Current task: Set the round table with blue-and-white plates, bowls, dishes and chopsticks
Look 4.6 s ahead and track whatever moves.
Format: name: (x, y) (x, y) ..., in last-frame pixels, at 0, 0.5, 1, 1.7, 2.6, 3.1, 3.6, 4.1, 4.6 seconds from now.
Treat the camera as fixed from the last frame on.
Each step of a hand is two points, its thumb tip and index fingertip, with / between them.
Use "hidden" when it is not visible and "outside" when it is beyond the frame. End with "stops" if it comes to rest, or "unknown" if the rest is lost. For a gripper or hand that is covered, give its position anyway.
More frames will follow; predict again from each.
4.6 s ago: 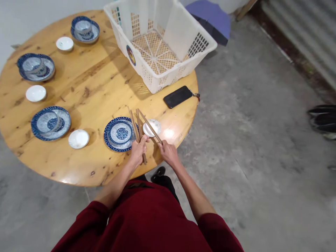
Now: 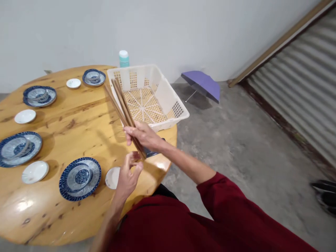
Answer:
bundle of wooden chopsticks: (127, 118) (151, 114) (162, 112) hidden (162, 112) stops
left hand: (139, 161)/(137, 158) (136, 163)/(134, 163) (134, 159)/(132, 160) (136, 162)/(135, 162) (136, 163)/(135, 164) (130, 177)/(131, 176) (114, 211)/(118, 207) (109, 228)/(112, 222) (140, 225)/(141, 221)

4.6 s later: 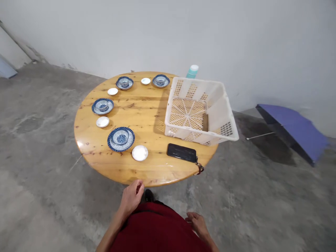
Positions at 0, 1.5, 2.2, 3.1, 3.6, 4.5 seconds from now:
left hand: (142, 185)/(143, 185) (58, 213)/(65, 209) (48, 160)/(54, 160) (51, 116)/(57, 118) (57, 103)/(63, 106) (85, 81)/(87, 84)
right hand: (187, 213)/(187, 215) (129, 174)/(130, 179) (78, 148)/(80, 154) (79, 117)/(79, 123) (86, 116)/(87, 122) (93, 100)/(92, 106)

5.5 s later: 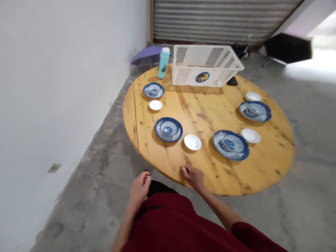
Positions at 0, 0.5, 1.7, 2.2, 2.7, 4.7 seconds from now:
blue-and-white bowl: (153, 90) (153, 90) (156, 89) (166, 95) (173, 126) (197, 209)
left hand: (149, 176)/(151, 176) (145, 139)/(146, 141) (151, 86)/(151, 89) (158, 89)/(157, 92) (167, 114)/(168, 116) (197, 195)/(199, 198)
right hand: (183, 166)/(184, 172) (184, 161)/(185, 170) (168, 155)/(166, 161) (177, 135)/(175, 139) (178, 125)/(179, 127) unknown

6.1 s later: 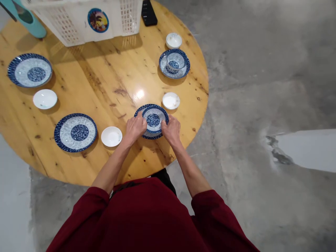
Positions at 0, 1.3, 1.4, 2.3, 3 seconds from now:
blue-and-white bowl: (153, 119) (150, 119) (152, 122) (246, 149) (249, 108)
right hand: (164, 119)/(162, 118) (158, 121)/(153, 116) (160, 124)/(155, 118) (252, 150)/(244, 146) (253, 108)/(248, 110)

